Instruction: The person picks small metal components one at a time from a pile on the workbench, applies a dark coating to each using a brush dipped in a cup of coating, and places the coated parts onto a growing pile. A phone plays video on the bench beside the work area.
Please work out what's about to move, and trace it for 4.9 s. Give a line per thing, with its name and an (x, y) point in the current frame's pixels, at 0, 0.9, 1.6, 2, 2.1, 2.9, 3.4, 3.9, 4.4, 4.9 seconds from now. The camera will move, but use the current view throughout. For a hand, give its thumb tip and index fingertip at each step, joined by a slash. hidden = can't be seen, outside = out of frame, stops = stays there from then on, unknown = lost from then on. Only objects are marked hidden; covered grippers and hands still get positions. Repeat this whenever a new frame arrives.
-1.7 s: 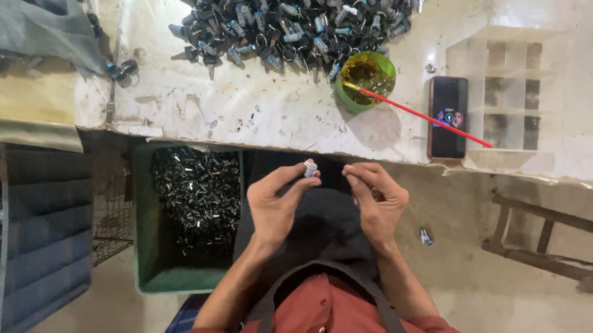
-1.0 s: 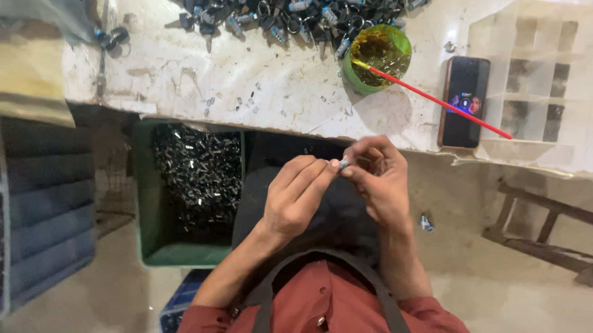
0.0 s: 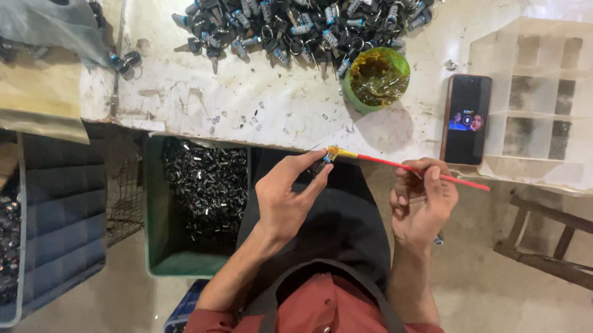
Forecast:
red-handled paintbrush: (410, 169) (438, 113) (438, 113) (438, 113) (438, 113) (432, 151) (477, 160) (445, 113) stops
lock cylinder with key: hidden (283, 102) (301, 172) (329, 180) (331, 181) (319, 155) (325, 159) hidden hidden hidden
left hand: (326, 169)/(319, 151) (281, 126)/(277, 109) (305, 176)/(299, 162) (329, 187)/(323, 174) (331, 188)/(324, 175) (318, 167)/(315, 146) (316, 171)/(308, 151) (262, 90)/(275, 57) (266, 114)/(270, 98) (328, 185)/(334, 201)
right hand: (450, 169)/(430, 171) (328, 165)/(334, 145) (330, 180)/(327, 174) (341, 183)/(345, 177) (341, 184)/(346, 178) (459, 152)/(437, 149) (489, 161)/(462, 157) (328, 146)/(340, 115) (342, 171)/(344, 164) (353, 187)/(358, 180)

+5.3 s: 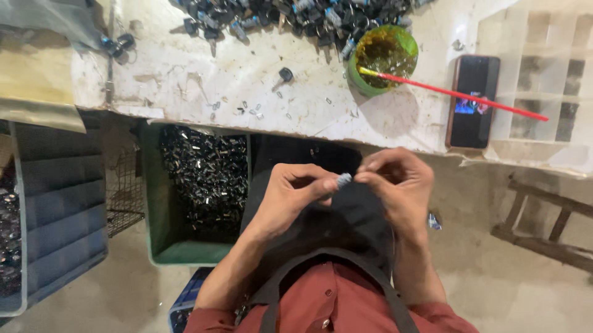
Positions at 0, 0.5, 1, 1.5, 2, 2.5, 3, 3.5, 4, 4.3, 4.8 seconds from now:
red-handled paintbrush: (453, 93) (427, 142) (413, 156) (449, 109) (449, 109) (449, 109) (449, 109) (449, 109) (448, 110) (427, 150) (418, 153)
lock cylinder with key: (342, 180) (319, 147) (324, 152) hidden hidden hidden hidden hidden hidden hidden hidden
lock cylinder with key: hidden hidden hidden hidden (269, 131) (337, 165) (344, 168) (339, 162) (325, 145) (327, 144) (330, 147)
left hand: (329, 180)/(336, 180) (304, 143)/(319, 146) (307, 151)/(324, 149) (222, 71)/(235, 51) (263, 137)/(269, 118) (336, 177)/(329, 160) (338, 180)/(334, 165) (335, 175)/(330, 156) (320, 157)/(315, 140) (324, 155)/(316, 139) (325, 159)/(317, 143)
right hand: (364, 165)/(375, 158) (457, 145)/(438, 142) (454, 156)/(433, 157) (377, 131)/(390, 123) (339, 154)/(343, 135) (349, 166)/(354, 160) (354, 170)/(360, 165) (355, 154)/(363, 148) (448, 112)/(452, 99) (458, 152)/(438, 150) (460, 157)/(440, 154)

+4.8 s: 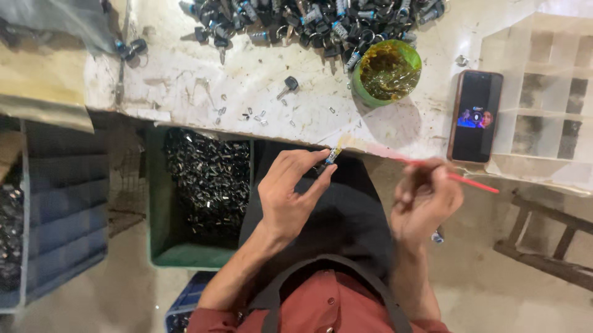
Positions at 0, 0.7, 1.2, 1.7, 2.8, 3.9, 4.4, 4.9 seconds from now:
red-handled paintbrush: (420, 166) (443, 112) (443, 112) (443, 112) (421, 166) (453, 111) stops
lock cylinder with key: hidden hidden (209, 72) (344, 177) (328, 153) hidden hidden hidden
lock cylinder with key: hidden hidden (237, 70) (237, 70) (237, 70) (226, 87) (317, 159) (334, 143)
left hand: (327, 167)/(320, 151) (225, 69)/(225, 46) (224, 82)/(220, 69) (338, 188)/(334, 171) (325, 165)/(319, 147) (223, 94)/(207, 86) (315, 166)/(313, 152) (326, 146)/(335, 139)
right hand: (462, 170)/(442, 167) (377, 153)/(379, 148) (352, 156)/(360, 146) (353, 174)/(359, 170) (459, 168)/(439, 167) (341, 164)/(359, 135) (362, 137)/(364, 135) (370, 145)/(374, 140)

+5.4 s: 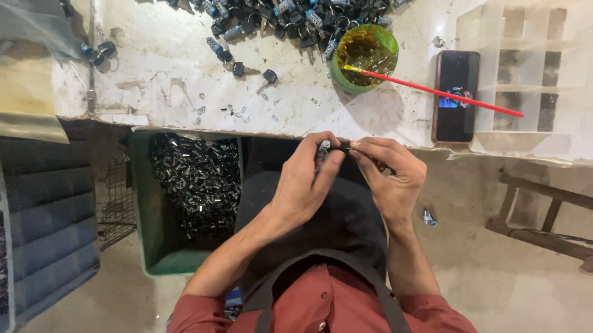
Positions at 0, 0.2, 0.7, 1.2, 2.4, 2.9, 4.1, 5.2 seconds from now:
red-handled paintbrush: (434, 91) (434, 91) (434, 91) (434, 91) (434, 91) (411, 138) (431, 96) (431, 96)
lock cylinder with key: (323, 148) (328, 155) (324, 165) (295, 144) (332, 156) (318, 138) hidden hidden
lock cylinder with key: (217, 48) (217, 48) (217, 48) (217, 48) (217, 48) (217, 48) (240, 103) (319, 169)
left hand: (337, 157)/(332, 139) (344, 161)/(341, 144) (336, 159)/(333, 157) (293, 156)/(288, 118) (316, 168)/(320, 148) (317, 152)/(309, 134) (232, 120)/(225, 104) (334, 172)/(333, 159)
right hand: (355, 152)/(357, 142) (353, 158)/(354, 148) (354, 163)/(358, 160) (358, 159)/(361, 152) (394, 130)/(383, 123) (443, 136)/(423, 134) (340, 145)/(340, 136) (347, 169)/(348, 162)

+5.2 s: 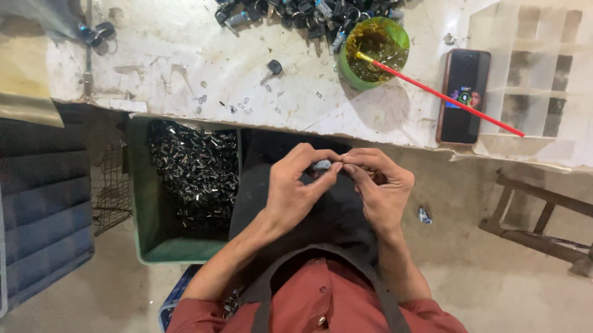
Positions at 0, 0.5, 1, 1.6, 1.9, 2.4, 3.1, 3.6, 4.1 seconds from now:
red-handled paintbrush: (440, 94) (440, 94) (440, 94) (440, 94) (440, 94) (453, 112) (430, 145) (439, 99) (439, 99)
lock cylinder with key: (322, 166) (314, 114) (334, 159) (339, 160) (341, 149) (323, 114) (328, 132) hidden hidden
left hand: (336, 168)/(335, 155) (317, 123)/(309, 110) (331, 172)/(326, 150) (335, 171)/(331, 153) (334, 159)/(329, 139) (319, 133)/(316, 111) (321, 151)/(313, 129) (263, 89)/(258, 73) outside
right hand: (349, 165)/(350, 159) (360, 149)/(363, 144) (343, 161)/(347, 153) (348, 163)/(354, 157) (355, 149)/(364, 145) (469, 122)/(448, 115) (469, 149)/(446, 149) (348, 132)/(364, 109) (422, 5)/outside

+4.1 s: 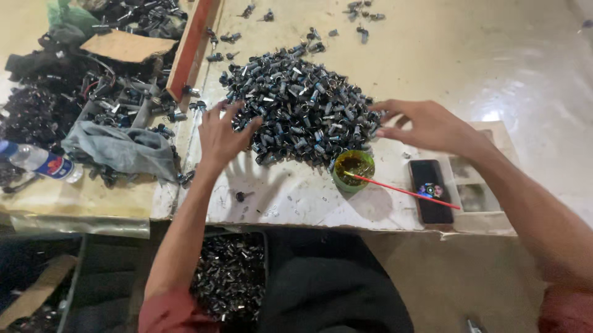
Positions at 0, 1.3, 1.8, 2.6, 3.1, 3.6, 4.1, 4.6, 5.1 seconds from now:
lock cylinder with key: hidden hidden hidden hidden hidden hidden hidden (334, 231) (352, 255)
heap of lock cylinders with keys: (298, 106) (279, 125) (275, 139) (255, 176) stops
left hand: (265, 117)/(243, 101) (288, 109)/(282, 83) (263, 149)/(286, 154) (286, 189)/(294, 170) (297, 194)/(304, 179) (302, 211)/(306, 194) (313, 197)/(318, 178) (332, 242)/(334, 227) (342, 259)/(352, 259)
right hand: (375, 141)/(366, 115) (290, 135)/(273, 95) (384, 134)/(348, 121) (415, 181)/(434, 166) (454, 235)/(449, 225) (392, 260)/(386, 252) (356, 229)/(358, 208) (366, 247)/(365, 240) (359, 256)/(363, 250)

